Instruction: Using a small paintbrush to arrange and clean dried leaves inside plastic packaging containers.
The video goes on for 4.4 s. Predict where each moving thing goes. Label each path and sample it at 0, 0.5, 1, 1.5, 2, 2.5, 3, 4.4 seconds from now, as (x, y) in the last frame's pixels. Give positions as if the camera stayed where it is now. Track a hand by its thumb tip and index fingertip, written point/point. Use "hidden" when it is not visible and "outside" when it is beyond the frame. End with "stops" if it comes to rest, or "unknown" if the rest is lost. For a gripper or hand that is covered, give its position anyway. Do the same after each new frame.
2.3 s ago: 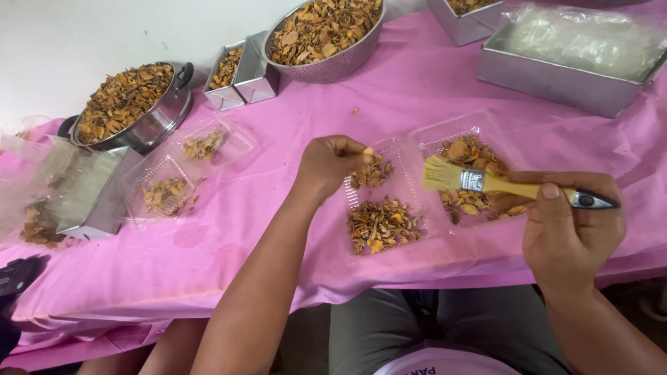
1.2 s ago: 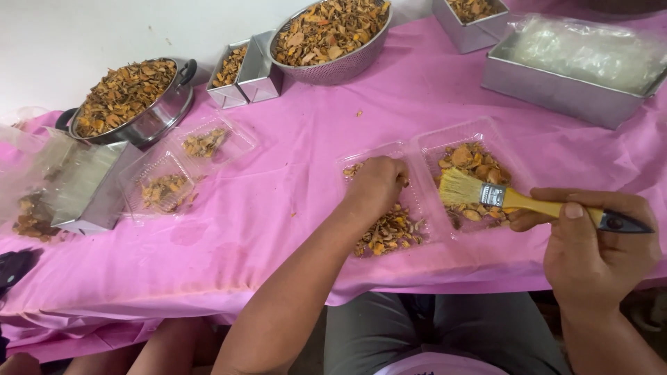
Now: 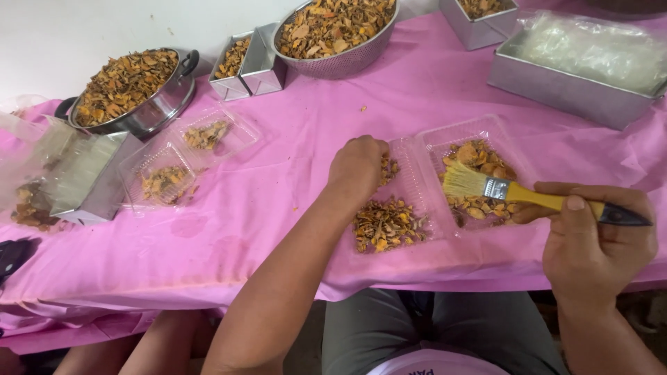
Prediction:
yellow paintbrush with black handle tip: (542, 199) (545, 204) (542, 209) (535, 213) (527, 218) (493, 224) (502, 208) (472, 221)
small tan dried leaf piece: hidden hidden hidden hidden hidden (403, 203) (403, 197) (395, 192)
left hand: (357, 175)/(384, 169) (361, 223)/(389, 230) (355, 224)/(375, 233) (378, 226)/(382, 233) (387, 215)/(390, 226) (395, 216)/(390, 225) (392, 212)/(381, 223) (389, 197)/(395, 186)
right hand: (573, 196)/(585, 192) (579, 199)/(571, 200) (576, 208)/(575, 202) (564, 211)/(570, 204) (556, 219)/(555, 212) (515, 222)/(516, 215) (527, 206)/(528, 198) (500, 218)/(498, 207)

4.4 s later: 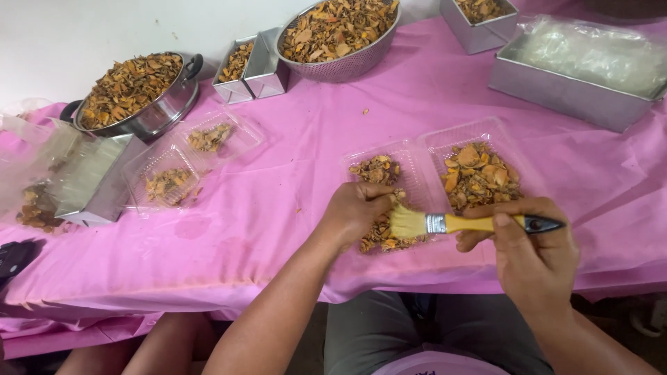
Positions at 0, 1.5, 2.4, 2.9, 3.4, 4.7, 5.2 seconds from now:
yellow paintbrush with black handle tip: (475, 224) (555, 196) (538, 210) (536, 213) (536, 213) (487, 214) (482, 224)
left hand: (392, 200)/(398, 189) (368, 166)/(385, 169) (381, 208)/(411, 205) (387, 220)/(407, 217) (369, 219)/(386, 220) (399, 204)/(401, 192) (390, 198)/(391, 187)
right hand: (503, 221)/(501, 210) (586, 192)/(592, 190) (563, 206)/(555, 202) (562, 209)/(548, 205) (561, 211)/(561, 204) (513, 212)/(509, 204) (509, 226)/(505, 217)

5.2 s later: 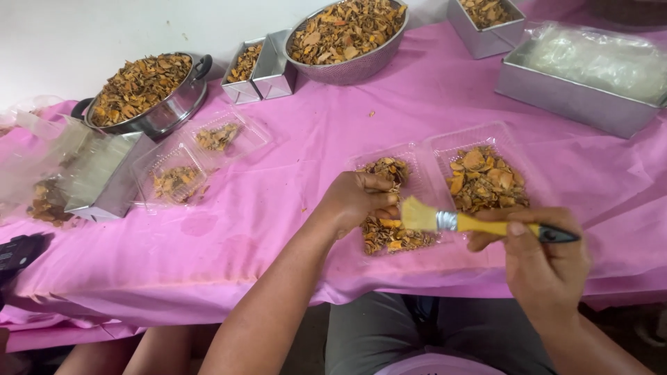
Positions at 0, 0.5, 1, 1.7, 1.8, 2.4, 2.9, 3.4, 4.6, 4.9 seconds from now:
yellow paintbrush with black handle tip: (488, 226) (497, 210) (486, 225) (546, 213) (545, 213) (539, 217) (538, 221) (540, 221) (501, 216) (507, 208)
left hand: (395, 199)/(396, 188) (405, 210)/(407, 199) (391, 194)/(390, 184) (357, 170)/(372, 170) (356, 169)/(371, 170) (427, 226)/(425, 229) (393, 224)/(406, 233) (401, 226)/(420, 236) (410, 216)/(412, 203) (408, 210)/(409, 202)
right hand: (515, 229)/(510, 220) (526, 211)/(522, 204) (515, 225)/(511, 214) (575, 209)/(573, 206) (574, 211)/(572, 205) (568, 214)/(566, 210) (567, 220)/(570, 215) (568, 221)/(575, 215) (527, 214)/(522, 206) (536, 207)/(535, 201)

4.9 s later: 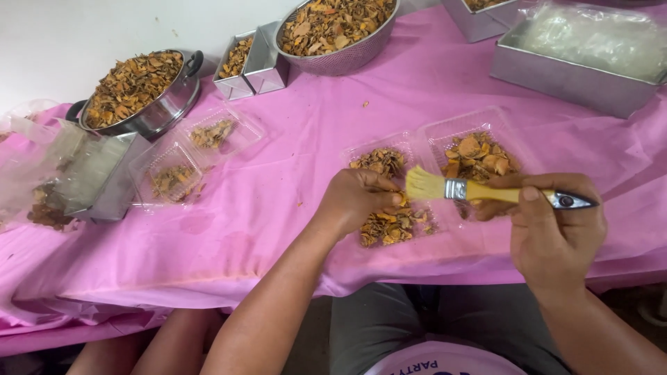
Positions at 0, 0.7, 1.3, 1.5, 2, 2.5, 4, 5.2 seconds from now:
yellow paintbrush with black handle tip: (498, 194) (510, 189) (499, 201) (487, 196) (498, 194) (535, 181) (534, 200) (481, 219)
curved orange dried leaf piece: (402, 199) (400, 189) (398, 199) (401, 205) (403, 205) (379, 151) hidden hidden
left hand: (401, 199)/(403, 191) (395, 190)/(399, 180) (395, 199)/(398, 191) (403, 207)/(403, 198) (395, 205)/(397, 185) (379, 150)/(379, 145) (383, 221)/(395, 223) (398, 197)/(396, 187)
right hand: (527, 191)/(526, 185) (542, 190)/(542, 181) (526, 194)/(522, 187) (514, 192)/(509, 181) (521, 184)/(519, 178) (567, 179)/(575, 176) (561, 197)/(558, 192) (501, 219)/(496, 209)

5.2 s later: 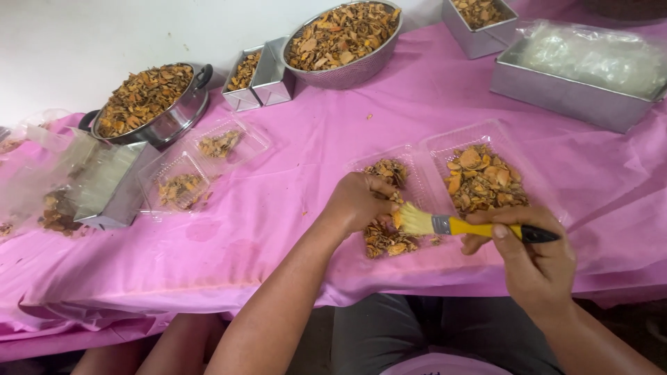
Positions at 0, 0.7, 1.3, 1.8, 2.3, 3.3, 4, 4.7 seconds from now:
yellow paintbrush with black handle tip: (478, 229) (470, 214) (487, 208) (485, 205) (500, 192) (531, 203) (537, 207) (530, 210)
long orange dried leaf piece: (396, 217) (400, 217) (393, 204) (399, 195) (400, 206) (387, 161) (379, 178) (379, 178)
left hand: (398, 207)/(397, 197) (393, 208)/(404, 196) (391, 196)/(387, 185) (395, 188)/(392, 170) (392, 198)/(392, 171) (376, 159)/(389, 159) (389, 224)/(422, 220) (389, 225)/(420, 220)
right hand: (498, 229)/(493, 219) (490, 214)/(482, 204) (516, 210)/(512, 199) (517, 194)/(510, 192) (538, 186)/(535, 186) (564, 197)/(566, 197) (568, 199)/(569, 198) (557, 204)/(560, 203)

